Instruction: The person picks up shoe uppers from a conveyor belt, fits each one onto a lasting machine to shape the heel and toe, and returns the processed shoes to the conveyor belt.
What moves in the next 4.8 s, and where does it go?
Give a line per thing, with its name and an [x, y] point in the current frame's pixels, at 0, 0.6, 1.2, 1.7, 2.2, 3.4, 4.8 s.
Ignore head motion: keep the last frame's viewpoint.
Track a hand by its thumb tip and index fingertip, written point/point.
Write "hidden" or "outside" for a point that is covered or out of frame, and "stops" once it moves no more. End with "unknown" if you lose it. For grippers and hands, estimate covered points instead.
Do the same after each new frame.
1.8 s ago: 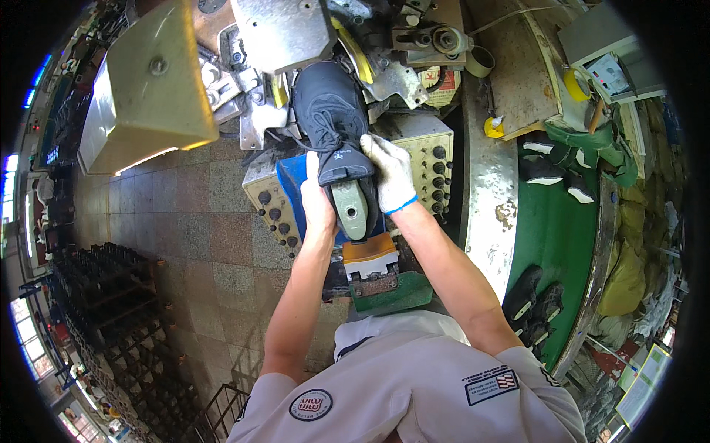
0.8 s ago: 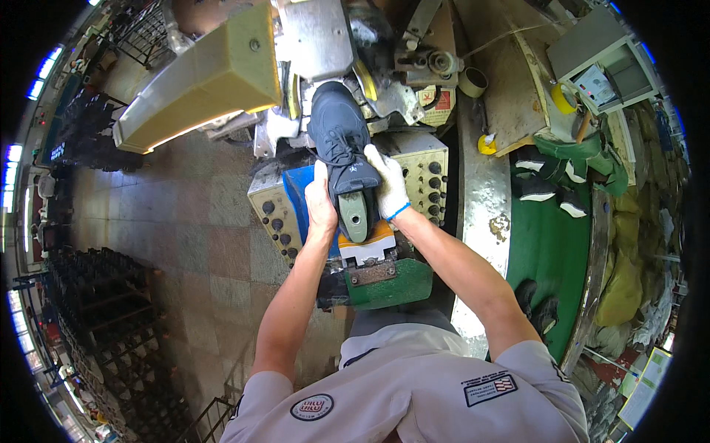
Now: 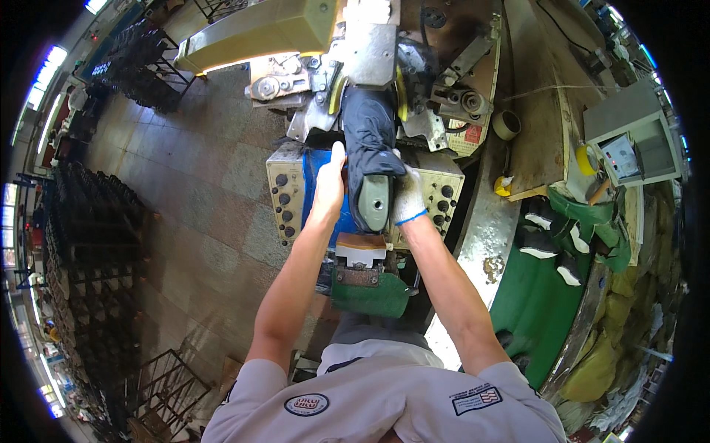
black shoe upper on last: [369, 153] [376, 151] [362, 143] [366, 141] [365, 142] [374, 124] [432, 292]
left hand: [342, 143]/[360, 156] [353, 127]/[350, 128] [335, 148]/[357, 155] [342, 144]/[363, 155] [342, 149]/[363, 153] [381, 172]/[345, 146] [386, 281]/[428, 303]
right hand: [395, 153]/[380, 155] [404, 163]/[393, 156] [385, 153]/[383, 146] [389, 154]/[384, 149] [388, 153]/[380, 155] [454, 242]/[448, 223] [506, 259]/[468, 204]

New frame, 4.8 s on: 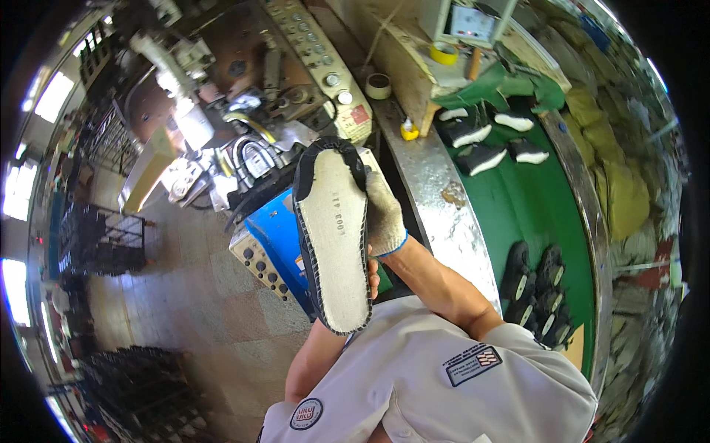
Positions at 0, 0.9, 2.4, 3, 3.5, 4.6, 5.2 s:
black shoe upper on last: [334, 233] [515, 227] [510, 245] stops
black shoe upper on last: [480, 159] [480, 159] [360, 214] [294, 204] [281, 195] [278, 193] [283, 197]
left hand: [325, 255]/[366, 248] [322, 249]/[310, 242] [314, 171]/[318, 173] [252, 194]/[246, 190] [253, 196]/[268, 194] [250, 194]/[271, 194] [255, 199]/[275, 199]
right hand: [375, 174]/[331, 166] [506, 212]/[514, 217] [378, 189]/[364, 191] [300, 186]/[295, 180] [286, 175]/[282, 172] [286, 175]/[280, 182] [287, 173]/[281, 175]

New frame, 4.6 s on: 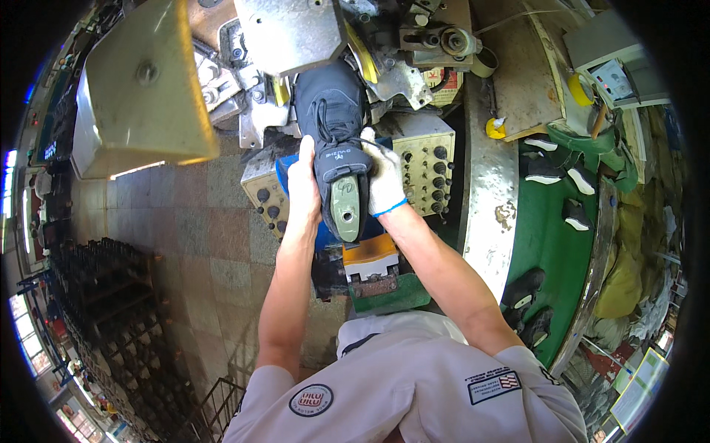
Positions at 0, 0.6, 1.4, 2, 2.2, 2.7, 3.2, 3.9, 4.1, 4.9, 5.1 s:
black shoe upper on last: [336, 144] [343, 152] [352, 168] hidden hidden hidden [381, 215] hidden hidden hidden hidden
black shoe upper on last: [576, 215] [576, 215] [576, 215] [576, 215] [578, 222] [572, 228] [505, 218] [355, 161] [336, 146] stops
left hand: [304, 140]/[333, 149] [308, 148]/[337, 158] [353, 177]/[315, 159] [274, 175]/[250, 185] [271, 177]/[268, 196] [298, 165]/[266, 190] [370, 193]/[360, 181] [313, 142]/[293, 130] [304, 141]/[286, 128] [310, 146]/[337, 150] [313, 150]/[339, 156]
right hand: [368, 136]/[353, 139] [370, 134]/[360, 131] [497, 228]/[483, 226] [552, 235]/[546, 239] [567, 219]/[561, 233] [569, 232]/[562, 224] [516, 209]/[495, 195] [386, 150]/[377, 130] [370, 124]/[361, 112] [368, 134]/[355, 133] [372, 134]/[358, 130]

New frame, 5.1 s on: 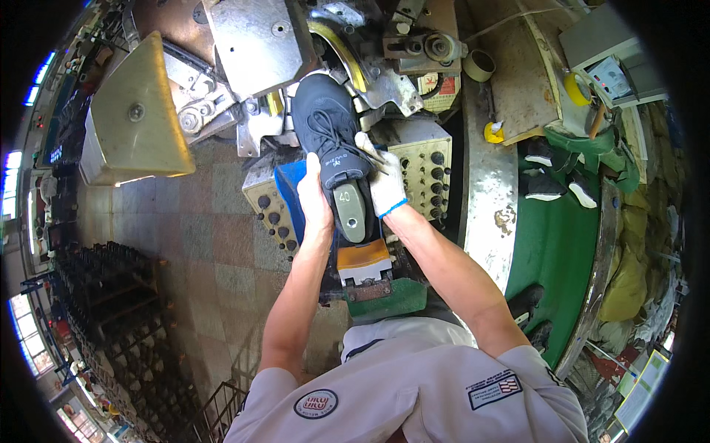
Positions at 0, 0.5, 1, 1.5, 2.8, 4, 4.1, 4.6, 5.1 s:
black shoe upper on last: hidden hidden hidden [300, 302] [519, 309] [519, 309] [519, 309] [519, 309] hidden
black shoe upper on last: [335, 153] [344, 152] [344, 152] [344, 152] [485, 234] [539, 320] [539, 320] [539, 320] hidden
black shoe upper on last: [543, 186] [543, 186] [543, 186] [543, 186] [543, 186] [539, 195] [536, 195] [537, 216] [424, 223]
left hand: [308, 157]/[334, 162] [312, 190]/[317, 186] [348, 242]/[335, 232] [287, 333]/[300, 301] [483, 268]/[482, 242] [374, 255]/[364, 245] [377, 257]/[368, 248] [395, 246]/[388, 240] [378, 171]/[372, 164]
right hand: [366, 140]/[353, 137] [430, 156]/[404, 153] [479, 224]/[466, 219] [475, 242]/[432, 227] [556, 261]/[535, 244] [536, 192]/[535, 208] [531, 187]/[534, 210] [537, 224]/[521, 209] [447, 203]/[424, 192]

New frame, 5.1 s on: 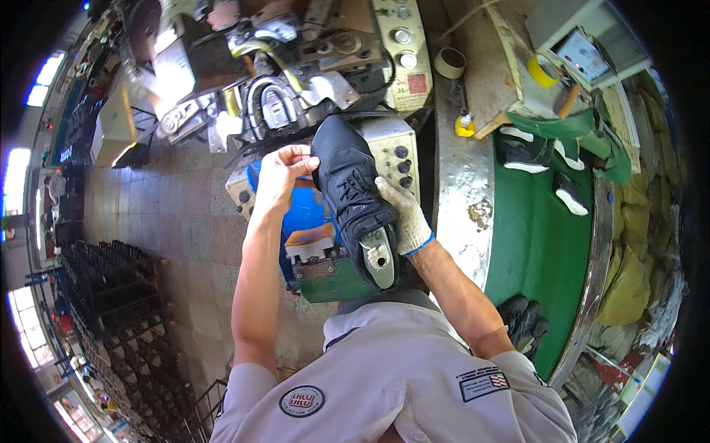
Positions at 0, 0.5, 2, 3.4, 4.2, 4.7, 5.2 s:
black shoe upper on last: [355, 199] [288, 159] [285, 143] [260, 161] [270, 134] [301, 209] [301, 209]
black shoe upper on last: [522, 157] [522, 157] [522, 157] [520, 168] [495, 211] [353, 196] [293, 156]
left hand: [318, 157]/[315, 152] [257, 138]/[244, 127] [262, 150]/[290, 147] [278, 170]/[244, 162] [291, 163]/[253, 155] [290, 179]/[295, 161] [255, 130]/[257, 130]
right hand: [380, 181]/[364, 175] [312, 138]/[308, 130] [310, 130]/[300, 134] [519, 174]/[515, 181] [512, 218]/[497, 202] [379, 183]/[365, 178] [310, 141]/[312, 126]

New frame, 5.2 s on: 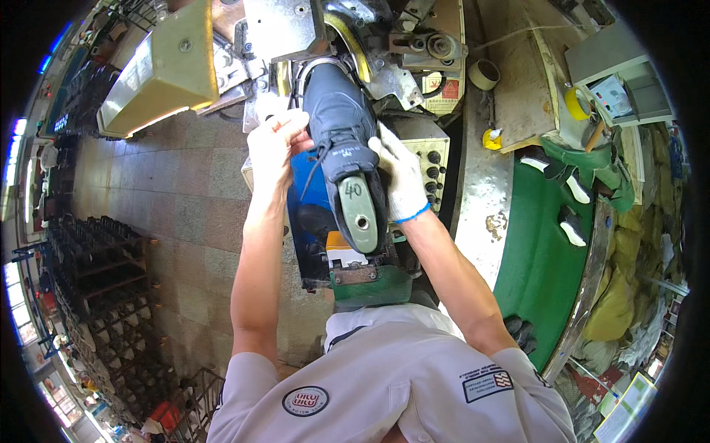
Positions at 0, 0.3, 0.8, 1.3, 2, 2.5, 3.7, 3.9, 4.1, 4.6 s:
black shoe upper on last: [312, 225] hidden hidden hidden [314, 239] [349, 299] [535, 307] stops
black shoe upper on last: [344, 153] [329, 140] [330, 137] [343, 147] [343, 147] [343, 147] hidden hidden hidden hidden
black shoe upper on last: [571, 226] [571, 226] [571, 226] [571, 226] [571, 226] [571, 226] [571, 226] [571, 226] [568, 237] [563, 242]
left hand: [303, 117]/[302, 116] [300, 126]/[293, 118] [303, 150]/[308, 139] [309, 196]/[309, 191] [336, 253]/[325, 238] [286, 276]/[286, 271] [458, 262]/[452, 257] [445, 268]/[439, 264] [445, 270]/[437, 270] [463, 246]/[458, 243]
right hand: [374, 141]/[369, 123] [356, 130]/[353, 119] [355, 129]/[348, 127] [414, 164]/[403, 153] [464, 216]/[453, 203] [394, 221]/[347, 211] [547, 280]/[543, 286] [558, 242]/[551, 252] [564, 225]/[558, 247] [552, 259]/[546, 241]

